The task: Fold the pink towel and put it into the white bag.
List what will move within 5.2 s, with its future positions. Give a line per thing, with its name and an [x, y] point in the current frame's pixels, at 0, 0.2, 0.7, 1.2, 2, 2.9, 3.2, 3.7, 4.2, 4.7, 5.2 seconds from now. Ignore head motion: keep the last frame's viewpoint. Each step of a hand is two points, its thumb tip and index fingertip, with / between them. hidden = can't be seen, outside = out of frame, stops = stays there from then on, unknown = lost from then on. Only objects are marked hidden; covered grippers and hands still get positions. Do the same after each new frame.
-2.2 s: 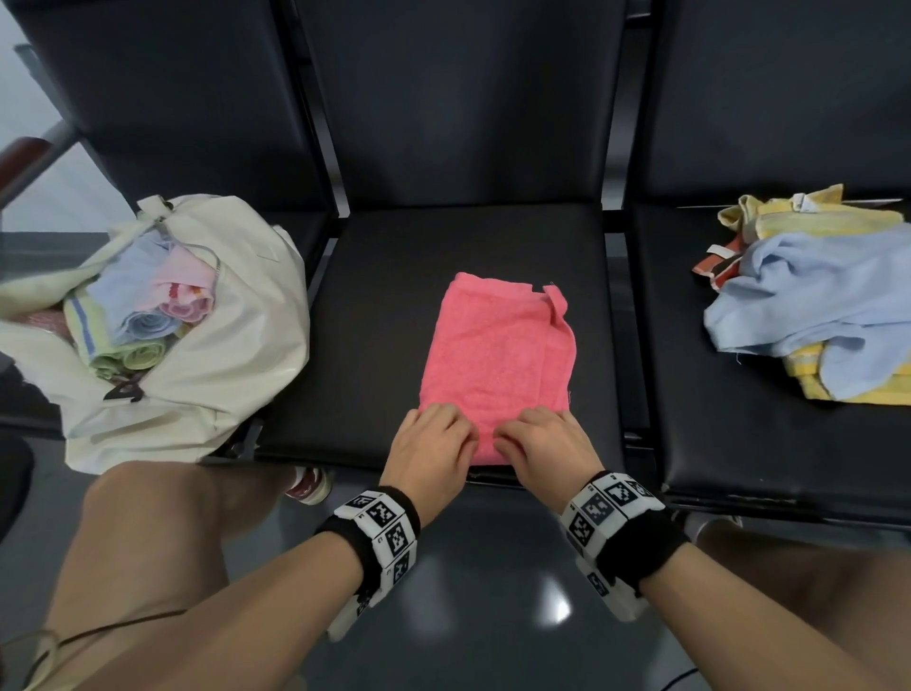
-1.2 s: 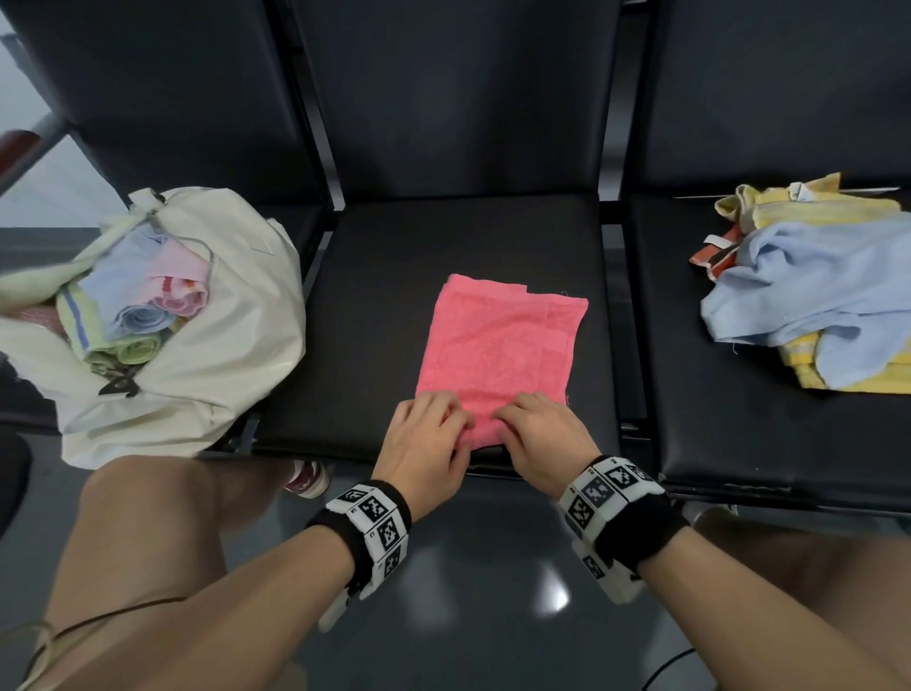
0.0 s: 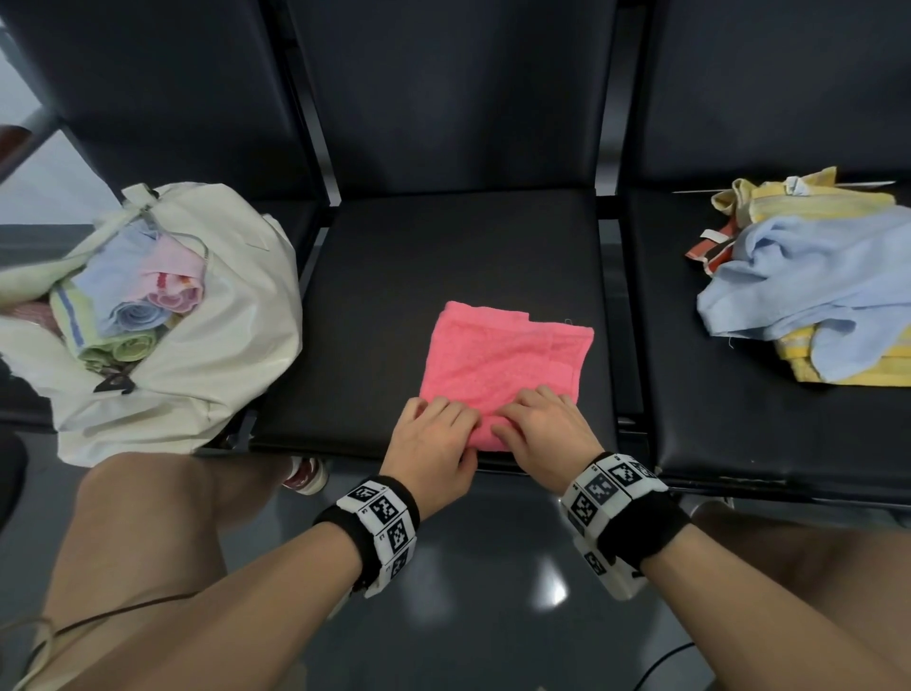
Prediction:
pink towel: [503, 375] [503, 373] [501, 378] [496, 388] [493, 396] [485, 410] [484, 413] [477, 398] [455, 460] [243, 419] outside
left hand: [469, 448]/[472, 434] [469, 429]/[474, 422] [473, 438]/[467, 417] [472, 437]/[470, 418] [466, 443]/[463, 420] [466, 447]/[459, 416] [477, 436]/[461, 417] [463, 412]/[455, 388] [442, 481]/[438, 437] [331, 398]/[297, 362] outside
right hand: [493, 420]/[494, 421] [494, 432]/[497, 414] [496, 422]/[499, 413] [494, 451]/[495, 413] [496, 429]/[503, 402] [493, 422]/[504, 409] [499, 422]/[502, 404] [500, 457]/[499, 381] [478, 505]/[490, 454] [343, 378]/[299, 292] [11, 191]/outside

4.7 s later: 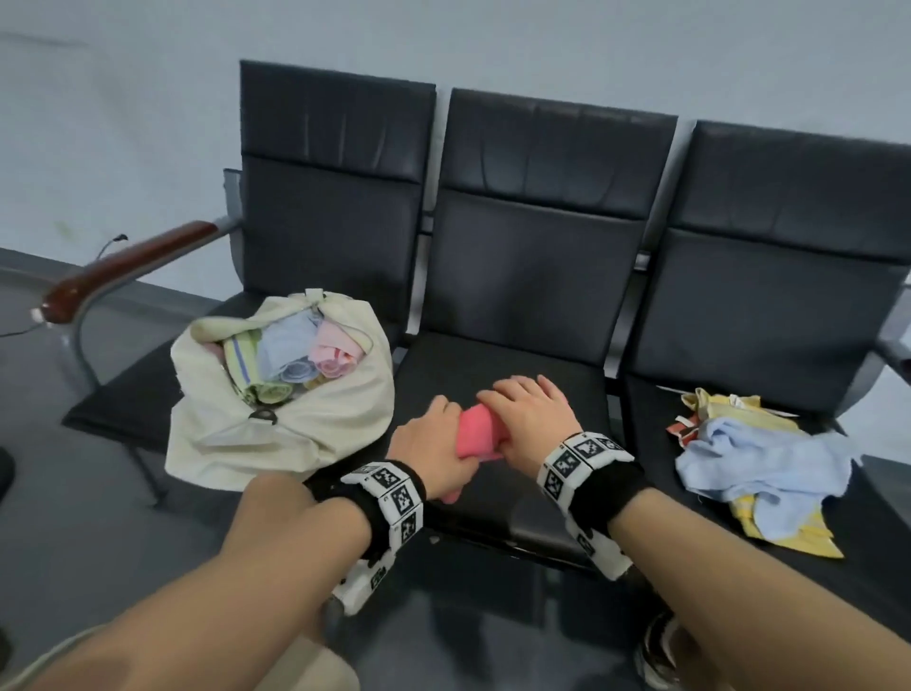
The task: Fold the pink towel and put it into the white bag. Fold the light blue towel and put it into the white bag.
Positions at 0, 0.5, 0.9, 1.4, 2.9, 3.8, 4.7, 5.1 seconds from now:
pink towel: [477, 435] [302, 286] [270, 296] [308, 328] [319, 327] stops
light blue towel: [766, 467] [766, 467] [766, 467] [766, 467] [766, 467] [766, 467] [775, 459] [784, 416]
left hand: [478, 448]/[457, 422] [317, 315]/[286, 283] [294, 308]/[256, 278] [316, 352]/[309, 321] [451, 321]/[446, 280] [733, 433]/[744, 395] [692, 477]/[683, 477] [736, 371]/[720, 382]
right hand: [487, 438]/[473, 381] [351, 293]/[336, 249] [336, 309]/[347, 296] [352, 313]/[362, 326] [497, 300]/[499, 303] [830, 464]/[818, 439] [769, 502]/[760, 494] [824, 391]/[825, 396]

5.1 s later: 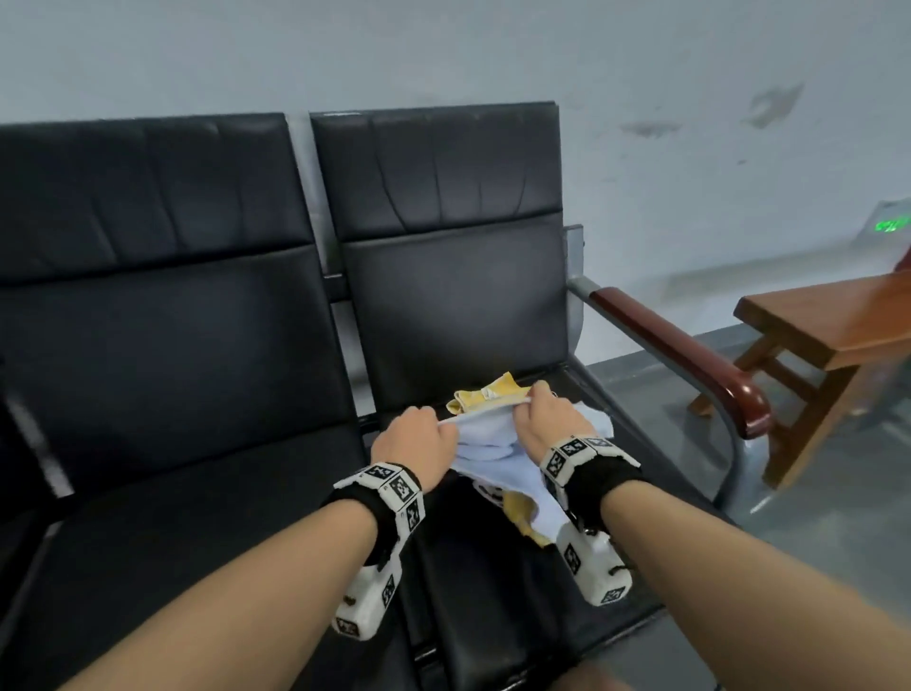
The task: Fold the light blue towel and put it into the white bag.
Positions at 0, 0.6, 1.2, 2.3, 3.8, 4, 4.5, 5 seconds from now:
light blue towel: [498, 446] [109, 539] outside outside [24, 650] [19, 631] outside outside
left hand: [438, 414]/[431, 430] [30, 348]/[36, 391] outside outside outside outside outside outside
right hand: [523, 397]/[528, 397] [197, 284]/[189, 279] outside [13, 600]/[79, 599] [263, 378]/[267, 338] [269, 369]/[266, 341] [285, 374]/[271, 374] [305, 384]/[290, 388]

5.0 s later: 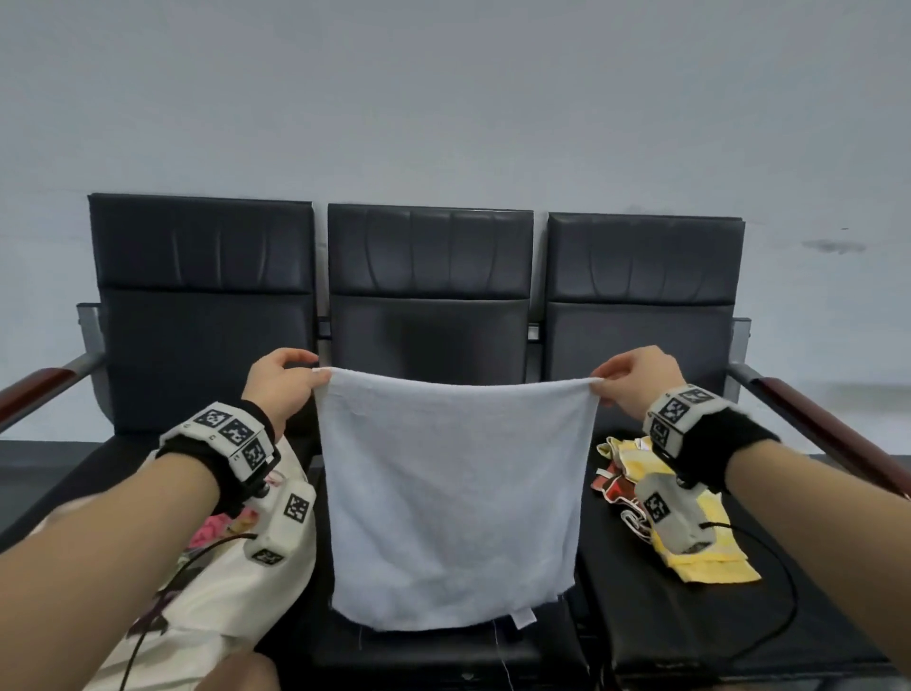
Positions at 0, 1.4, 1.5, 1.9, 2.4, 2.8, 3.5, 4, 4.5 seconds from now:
light blue towel: [454, 496] [447, 567] [438, 566] [418, 568] [421, 570] [405, 551] [456, 533] [480, 548] [480, 553]
left hand: [329, 369]/[319, 357] [357, 615]/[345, 611] [362, 619]/[347, 608] [346, 625]/[329, 607] [342, 637]/[338, 634] [345, 597]/[327, 596] [479, 576]/[482, 568] [487, 622]/[492, 606] [452, 662]/[463, 654]
right hand: [594, 381]/[589, 380] [527, 598]/[528, 604] [486, 572]/[489, 579] [383, 498]/[392, 498] [363, 482]/[386, 486] [357, 466]/[359, 478] [471, 445]/[471, 443] [503, 533]/[500, 530] [504, 674]/[498, 642]

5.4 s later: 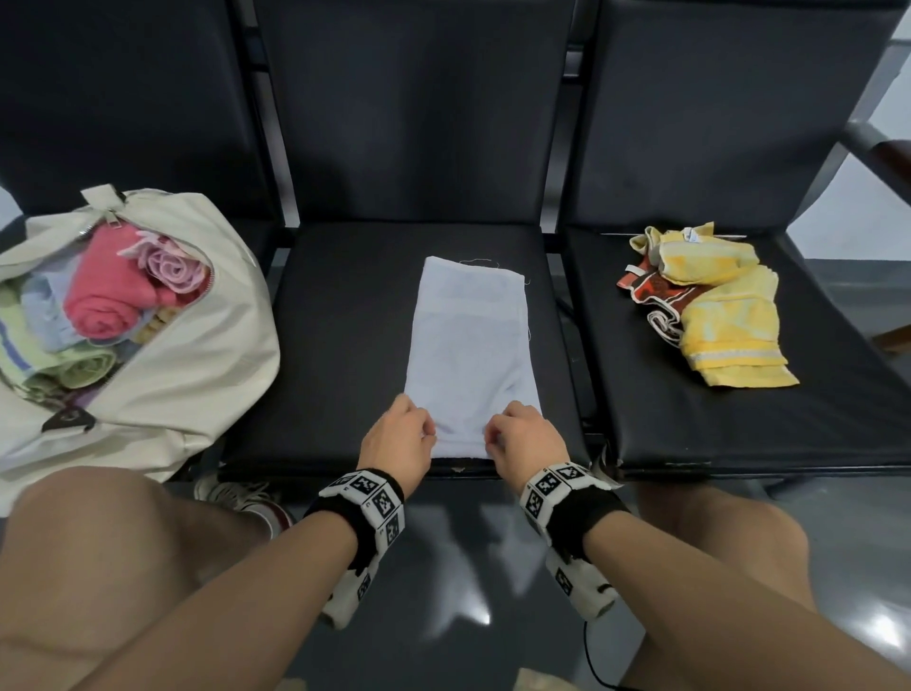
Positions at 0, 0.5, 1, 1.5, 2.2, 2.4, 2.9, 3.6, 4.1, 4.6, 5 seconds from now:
light blue towel: [471, 356] [472, 357] [471, 360] [471, 362] [472, 369] [473, 370] [474, 369] [478, 374] [477, 371] [478, 384] [476, 383]
left hand: [430, 432]/[432, 434] [456, 468]/[446, 453] [453, 433]/[457, 431] [456, 460]/[446, 465] [448, 437]/[458, 440] [456, 422]/[458, 422] [453, 465]/[449, 461] [458, 425]/[461, 420] [461, 433]/[451, 447] [461, 450]/[457, 436] [458, 422]/[454, 423]
right hand: [493, 449]/[490, 447] [504, 487]/[488, 465] [495, 488]/[486, 465] [489, 469]/[487, 452] [476, 445]/[483, 444] [475, 433]/[482, 423] [485, 477]/[489, 468] [497, 470]/[493, 455] [505, 493]/[496, 469] [483, 446]/[482, 428] [492, 476]/[486, 460]

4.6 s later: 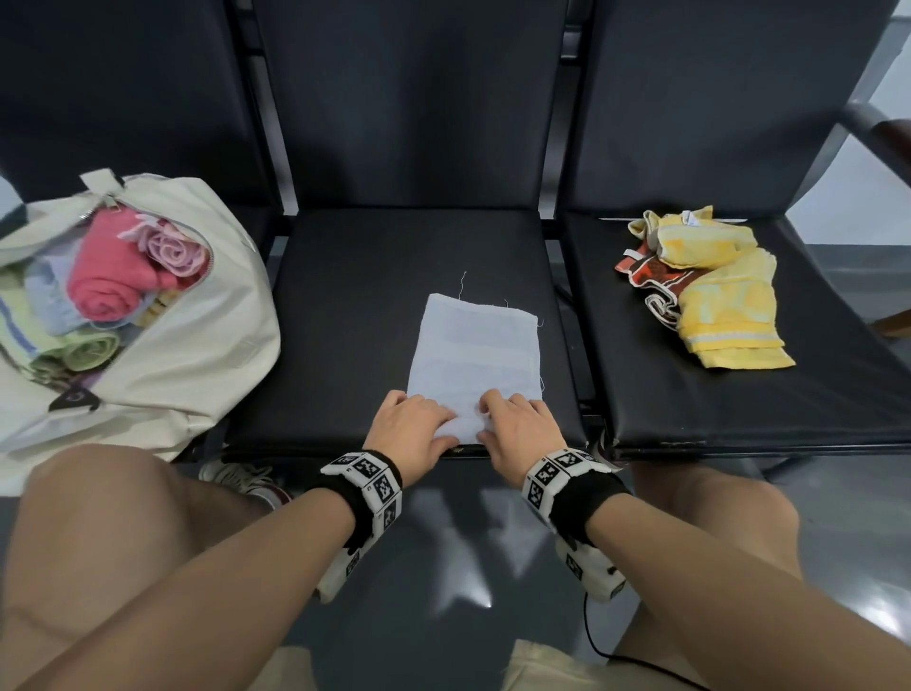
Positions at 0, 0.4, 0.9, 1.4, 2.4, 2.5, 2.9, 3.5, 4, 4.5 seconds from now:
light blue towel: [475, 366] [474, 365] [473, 363] [469, 384] [461, 386] [459, 391] [456, 393] [453, 404] stops
left hand: [459, 430]/[456, 417] [457, 403]/[452, 405] [438, 441]/[440, 424] [451, 412]/[450, 414] [449, 433]/[442, 420] [448, 430]/[435, 429] [440, 447]/[434, 419] [438, 418]/[430, 418] [432, 451]/[432, 421] [441, 416]/[434, 407]
right hand: [481, 427]/[480, 409] [490, 456]/[484, 440] [483, 426]/[474, 409] [486, 452]/[485, 429] [490, 451]/[472, 412] [491, 464]/[477, 431] [473, 427]/[466, 410] [469, 455]/[465, 438] [467, 424]/[459, 408] [483, 458]/[468, 413]

